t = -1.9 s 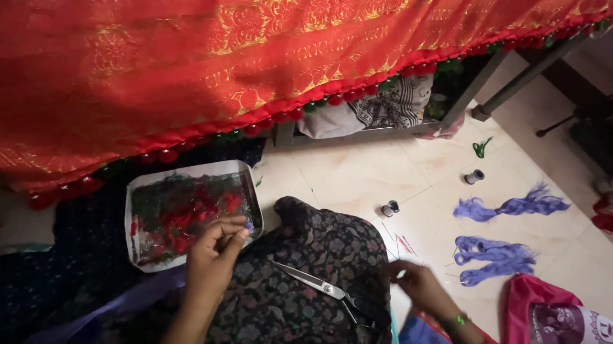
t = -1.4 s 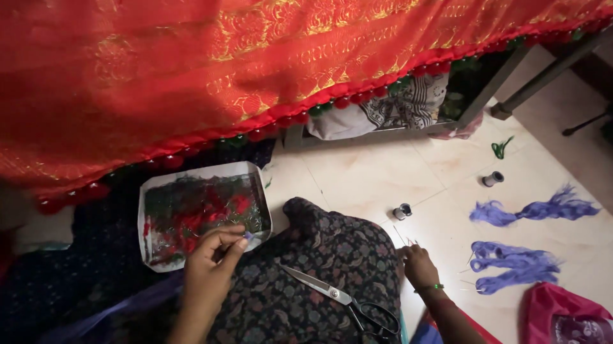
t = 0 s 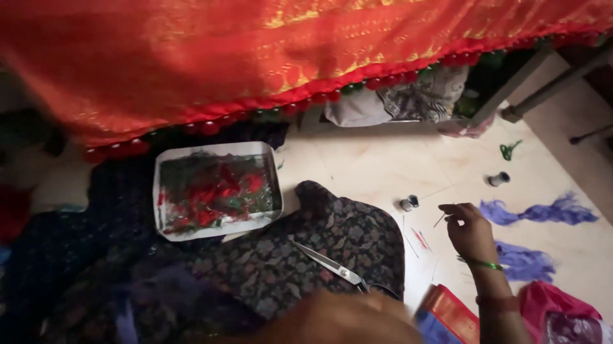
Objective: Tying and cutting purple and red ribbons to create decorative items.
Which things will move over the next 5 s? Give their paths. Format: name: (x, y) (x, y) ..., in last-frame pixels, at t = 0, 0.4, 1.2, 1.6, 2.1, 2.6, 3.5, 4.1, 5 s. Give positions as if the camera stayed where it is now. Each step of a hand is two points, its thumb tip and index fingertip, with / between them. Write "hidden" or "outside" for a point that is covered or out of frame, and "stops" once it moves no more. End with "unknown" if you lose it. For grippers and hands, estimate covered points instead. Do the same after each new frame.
purple silk thread strand: (187, 291) (143, 320) (173, 313) (170, 315) (172, 324) (168, 311) (169, 310) (171, 309) (180, 323)
sewing needle: (440, 220) (404, 225) (306, 238) (311, 233) (334, 213) (293, 255) (290, 254) hidden hidden
left hand: (375, 333)/(377, 328) (378, 343)/(384, 331) (294, 265)/(295, 265) (297, 261)/(297, 254) (288, 247)/(284, 244) (289, 242)/(291, 236) (283, 244)/(285, 239) (288, 254)/(289, 252) (298, 268)/(300, 261)
right hand: (450, 219)/(442, 211) (435, 212)/(441, 208) (306, 273)/(295, 252) (306, 259)/(307, 255) (325, 232)/(322, 229) (302, 260)/(303, 256) (299, 261)/(299, 256) (296, 264)/(296, 251) (306, 256)/(300, 239)

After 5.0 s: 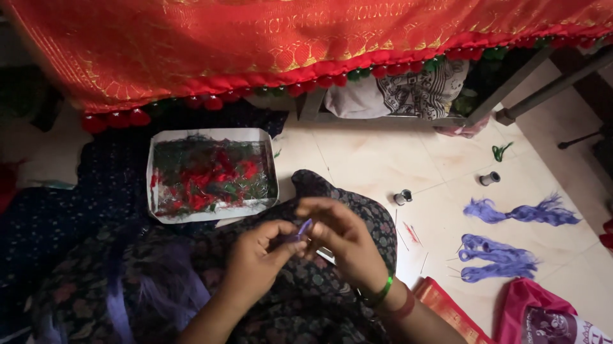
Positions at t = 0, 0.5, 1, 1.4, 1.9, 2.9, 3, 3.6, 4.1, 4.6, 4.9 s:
purple silk thread strand: (182, 291) (326, 224) (299, 209) (252, 217) (274, 222) (361, 207) (364, 205) (559, 192) (514, 232) hidden hidden
left hand: (301, 244)/(304, 237) (307, 254)/(305, 251) (252, 241)/(261, 254) (244, 186)/(252, 188) (272, 208)/(273, 220) (286, 246)/(281, 244) (281, 244)/(275, 243) (226, 218)/(220, 204) (206, 221)/(198, 208) (52, 244)/(60, 239) (102, 327)/(71, 338)
right hand: (312, 231)/(306, 214) (414, 153)/(415, 149) (383, 156)/(379, 152) (314, 195)/(309, 171) (292, 235)/(285, 232) (514, 133)/(506, 129) (527, 132)/(517, 131) outside (517, 244)/(515, 245) (440, 211)/(436, 211) (287, 202)/(276, 195)

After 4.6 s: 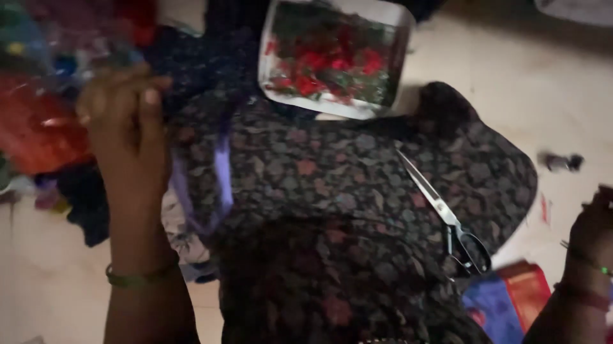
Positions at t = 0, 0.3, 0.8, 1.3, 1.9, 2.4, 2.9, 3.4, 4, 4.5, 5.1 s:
purple silk thread strand: (223, 182) (223, 182) (216, 192) (374, 186) (457, 189) (430, 195) (406, 191) (409, 184) (273, 137) (228, 136) (230, 140)
teal comb: hidden hidden hidden hidden (523, 231) (571, 193) (477, 189) (463, 278) stops
left hand: (161, 93)/(169, 90) (198, 181)/(176, 179) (246, 200)/(239, 196) (358, 190)/(350, 184) (416, 195)/(409, 191) (394, 195)/(388, 192) (368, 184)/(362, 181) (359, 171)/(349, 169) (203, 124)/(198, 122) (380, 171)/(389, 139) (384, 186)/(382, 180)
right hand: (593, 206)/(588, 203) (399, 125)/(391, 113) (256, 217)/(229, 189) (519, 186)/(511, 184) (494, 252)/(499, 251) (536, 225)/(550, 224) (500, 236)/(509, 224) (509, 232)/(515, 221) (404, 168)/(393, 176) (380, 162)/(377, 162) (393, 179)/(390, 182)

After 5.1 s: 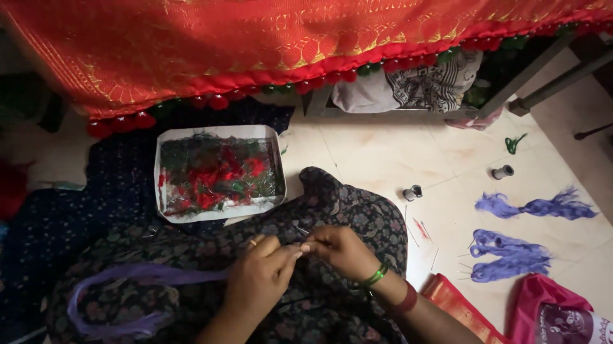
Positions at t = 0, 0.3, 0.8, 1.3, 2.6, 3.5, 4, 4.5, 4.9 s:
large black-handled scissors: (353, 259) (353, 259) (374, 272) (387, 287) (334, 277) (332, 254) stops
purple silk thread strand: (148, 272) (147, 275) (150, 275) (132, 272) (127, 273) (253, 247) (188, 252) (175, 254) (176, 253)
sewing needle: (435, 259) (435, 259) (435, 259) hidden hidden hidden (350, 227) (320, 235) (319, 233)
left hand: (299, 257)/(295, 252) (291, 247)/(290, 243) (270, 225)/(267, 221) (249, 214)/(244, 214) (238, 206)/(234, 203) (324, 231)/(321, 228) (322, 230)/(325, 227) (311, 230)/(314, 225) (310, 230)/(312, 227)
right hand: (306, 248)/(305, 251) (344, 248)/(344, 244) (394, 317)/(387, 291) (421, 309)/(409, 286) (365, 308)/(358, 283) (435, 235)/(445, 232) (351, 235)/(352, 231) (329, 241)/(331, 235) (326, 243)/(330, 238)

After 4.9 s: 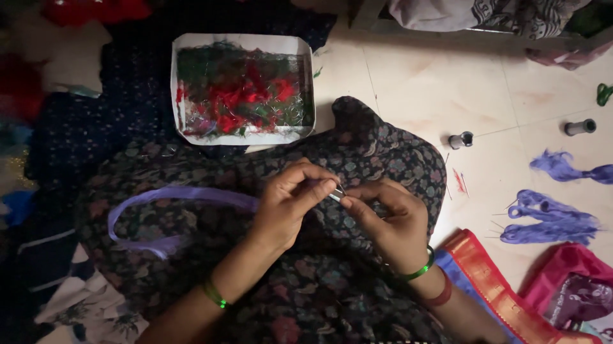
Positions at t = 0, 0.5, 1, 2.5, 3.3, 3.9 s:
purple silk thread strand: (175, 192) (180, 194) (175, 193) (322, 167) (331, 198) (606, 210)
sewing needle: (339, 192) (340, 197) hidden hidden (343, 186) outside
left hand: (330, 185)/(332, 182) (335, 192)/(336, 185) (335, 202)/(339, 199) (257, 208)/(270, 213) (312, 177)/(312, 179) (263, 149)/(262, 140)
right hand: (346, 204)/(351, 198) (344, 207)/(348, 201) (345, 194)/(348, 189) (401, 141)/(398, 136) (361, 226)/(350, 222) outside

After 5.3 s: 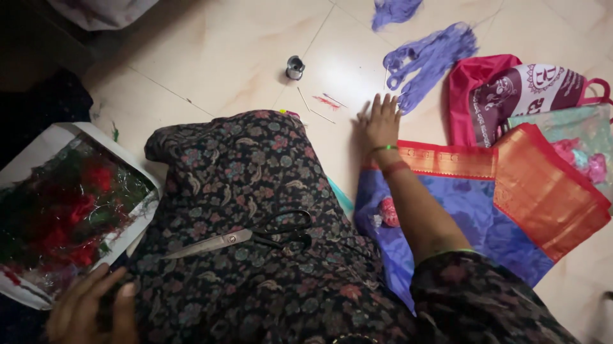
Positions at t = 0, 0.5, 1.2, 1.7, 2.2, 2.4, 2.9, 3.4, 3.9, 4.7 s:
large black-handled scissors: (241, 236) (241, 236) (241, 236) (241, 236) (241, 236) (259, 227) (291, 209) (267, 237) (239, 264) (276, 237)
small plastic packet of red beads: (387, 212) hidden hidden hidden (97, 299) outside outside outside outside outside
left hand: (127, 286)/(115, 281) (129, 289)/(119, 281) (140, 279)/(132, 273) (183, 264)/(174, 258) (185, 315)/(151, 282) (156, 343)/(131, 304) (129, 278)/(123, 262) (80, 312)/(44, 299) (66, 327)/(9, 320) (69, 321)/(17, 314)
right hand: (361, 114)/(379, 94) (361, 80)/(387, 74) (352, 175)/(351, 150) (384, 201)/(381, 189) (205, 195)/(200, 189) (165, 294)/(145, 283) (343, 228)/(329, 210) (323, 266)/(309, 247) (298, 291)/(294, 270) (323, 265)/(323, 255)

